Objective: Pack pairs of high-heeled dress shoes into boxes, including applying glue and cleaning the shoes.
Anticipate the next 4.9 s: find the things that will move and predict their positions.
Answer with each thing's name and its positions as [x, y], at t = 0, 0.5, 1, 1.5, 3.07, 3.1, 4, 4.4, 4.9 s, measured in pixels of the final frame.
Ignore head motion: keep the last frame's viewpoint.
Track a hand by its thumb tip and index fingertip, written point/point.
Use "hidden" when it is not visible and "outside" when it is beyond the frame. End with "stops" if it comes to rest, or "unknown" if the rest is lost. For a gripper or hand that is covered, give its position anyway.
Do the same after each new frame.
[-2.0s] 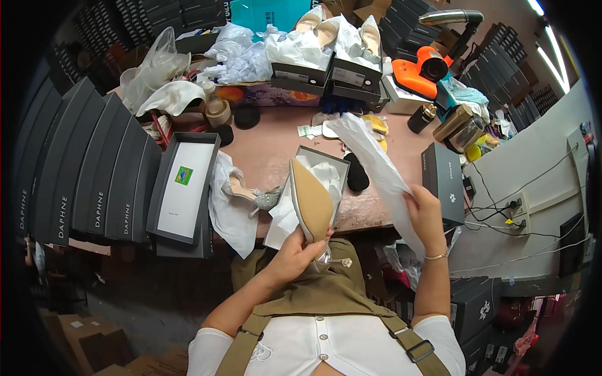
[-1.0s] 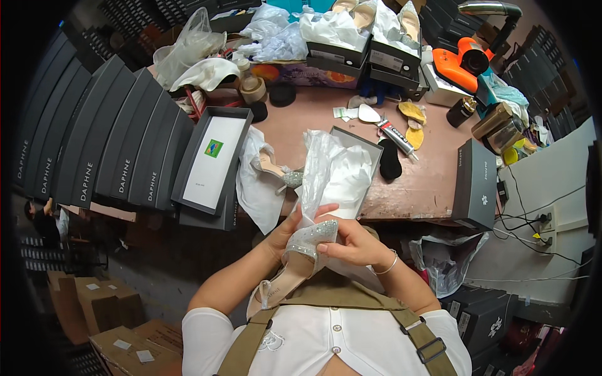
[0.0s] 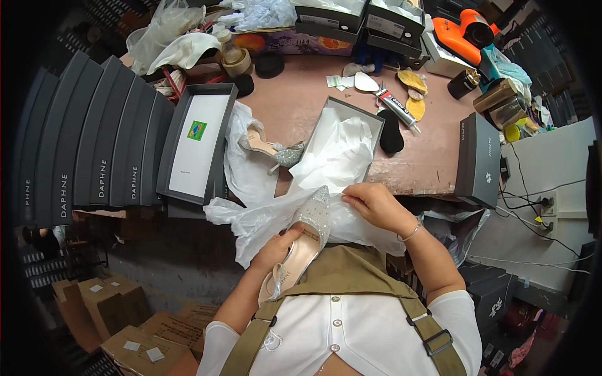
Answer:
silver glitter high-heeled shoe: [300, 246] [305, 256] [297, 250] [295, 245] [312, 233] [311, 233] [314, 221] [309, 220] [304, 247]
translucent wrapping tissue: [277, 218] [270, 224] [310, 217] [324, 201] [312, 181] [313, 181] [307, 176] [308, 170] [318, 211]
left hand: [301, 228]/[303, 224] [306, 229]/[306, 214] [303, 222]/[303, 198] [300, 212]/[299, 186] [284, 190]/[297, 169] [292, 191]/[298, 169] [305, 197]/[295, 165] [308, 186]/[301, 166] [311, 221]/[316, 198]
right hand: [347, 200]/[347, 195] [286, 207]/[273, 193] [345, 197]/[337, 174] [326, 232]/[327, 229] [308, 220]/[302, 209] [309, 223]/[301, 209] [320, 195]/[317, 169] [321, 197]/[325, 167] [327, 177]/[322, 183]

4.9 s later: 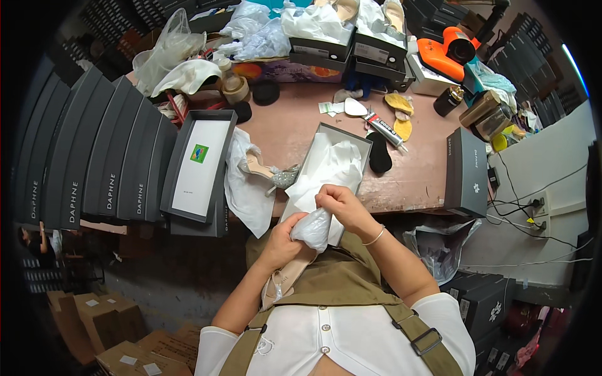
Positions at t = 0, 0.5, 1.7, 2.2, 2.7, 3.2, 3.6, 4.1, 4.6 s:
silver glitter high-heeled shoe: [298, 256] [290, 226] [319, 176] [316, 181] [310, 176] stops
silver glitter high-heeled shoe: [269, 173] [269, 173] [285, 185] [286, 196] [284, 194] [295, 213] [282, 211] [270, 207] [278, 199]
translucent wrapping tissue: [312, 228] [291, 186] [328, 234] [326, 240] [319, 210] stops
black cleaning pad: [379, 153] [379, 153] [379, 153] [379, 153] [375, 149] [302, 179] [313, 154] [313, 158] [385, 133]
left hand: [306, 237]/[310, 216] [293, 204]/[286, 180] [278, 191]/[289, 180] [282, 206]/[293, 193] [285, 209]/[288, 196] [302, 222]/[302, 208] [286, 224]/[286, 216] [276, 221]/[271, 212] [255, 184]/[279, 179]
right hand: [318, 196]/[315, 202] [304, 201]/[300, 173] [329, 193]/[321, 180] [335, 195]/[318, 193] [370, 154]/[379, 147] [320, 197]/[302, 181] [320, 176]/[300, 159] [320, 175]/[303, 165] [385, 137]/[383, 118]

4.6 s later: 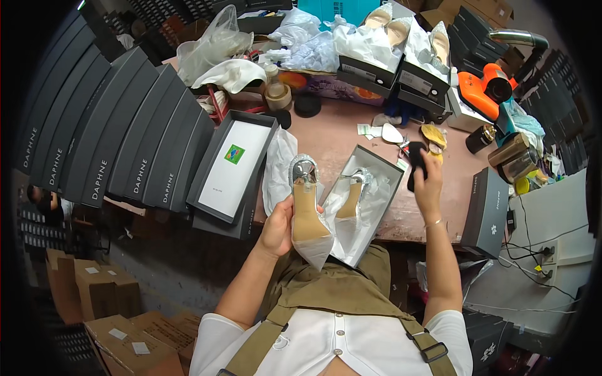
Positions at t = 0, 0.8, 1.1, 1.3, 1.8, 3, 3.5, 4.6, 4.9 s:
silver glitter high-heeled shoe: [309, 212] [303, 210] [303, 204] [329, 199] [380, 217] [385, 237] hidden [379, 255] [398, 244]
white shoe dust bag: [279, 171] [279, 171] [279, 171] [279, 171] [288, 194] [390, 173] [394, 189] [387, 250] [404, 239]
black cleaning pad: [418, 164] [295, 274] [396, 134] [406, 132] stops
left hand: [290, 195]/[314, 195] [283, 196]/[309, 196] [276, 186]/[308, 187] [322, 233]/[325, 224] [292, 141]/[295, 138] [340, 190]/[340, 177] [371, 244]/[391, 235] [343, 267]/[365, 238] [311, 224]/[323, 211]
right hand: [418, 169]/[419, 151] [322, 269]/[303, 258] [394, 152]/[398, 129] [365, 182]/[361, 160] [415, 267]/[381, 239] [397, 262]/[389, 233] [356, 224]/[355, 205] [383, 255]/[371, 242] [388, 248]/[382, 237]

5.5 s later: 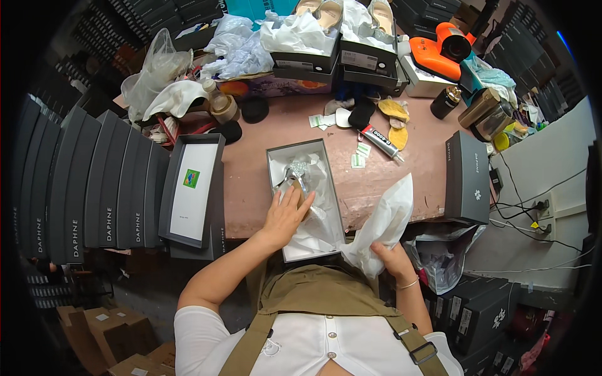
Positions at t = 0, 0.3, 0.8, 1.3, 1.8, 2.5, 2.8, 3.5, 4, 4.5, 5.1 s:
silver glitter high-heeled shoe: [300, 191] [303, 192] [179, 122] [173, 210] [220, 197] [251, 208] [262, 210] [368, 195] [315, 182] [375, 218] [352, 241]
silver glitter high-heeled shoe: [384, 230] [376, 230] [318, 205] hidden hidden hidden hidden hidden hidden hidden hidden
translucent wrapping tissue: [317, 227] [319, 224] [178, 86] [173, 185] [230, 174] [239, 170] [255, 158] [374, 136] [315, 144] [364, 166] hidden
white shoe dust bag: [382, 227] [376, 226] [314, 207] [309, 225] [318, 241] [318, 241] [318, 241] [318, 241] [318, 241] [318, 241] hidden
white shoe dust bag: [317, 207] [316, 210] [264, 128] [241, 191] [274, 190] [296, 184] [301, 179] [290, 138] [280, 177] [316, 156] [336, 185]
left hand: [296, 214]/[307, 194] [307, 207]/[312, 203] [210, 141]/[191, 129] [207, 219]/[192, 207] [243, 215]/[229, 201] [240, 187]/[249, 182] [239, 191]/[264, 187] [268, 150]/[272, 146] [300, 238]/[262, 210] [309, 168]/[307, 156] [309, 230]/[317, 213]
right hand: [372, 240]/[369, 228] [368, 240]/[363, 229] [321, 229]/[322, 223] [320, 201]/[322, 201] [325, 203]/[325, 197] [313, 222]/[316, 209] [313, 248]/[299, 226] [389, 269]/[361, 206] [336, 208]/[328, 179] [414, 264]/[373, 226] [360, 239]/[343, 214]

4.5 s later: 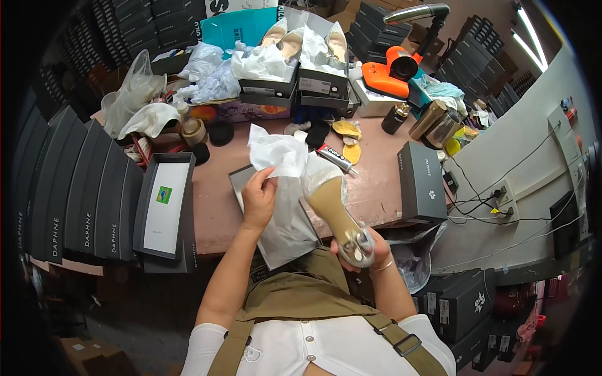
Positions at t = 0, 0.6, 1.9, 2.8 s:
silver glitter high-heeled shoe: [334, 209] [316, 230] hidden hidden
white shoe dust bag: [280, 169] [299, 190] [295, 217] [276, 208]
left hand: [274, 178]/[272, 168] [277, 229]/[284, 210] [295, 192]/[281, 168] [277, 228]/[275, 221]
right hand: [377, 249]/[335, 224] [324, 233]/[307, 216] [314, 202]/[297, 196] [267, 204]/[276, 173]

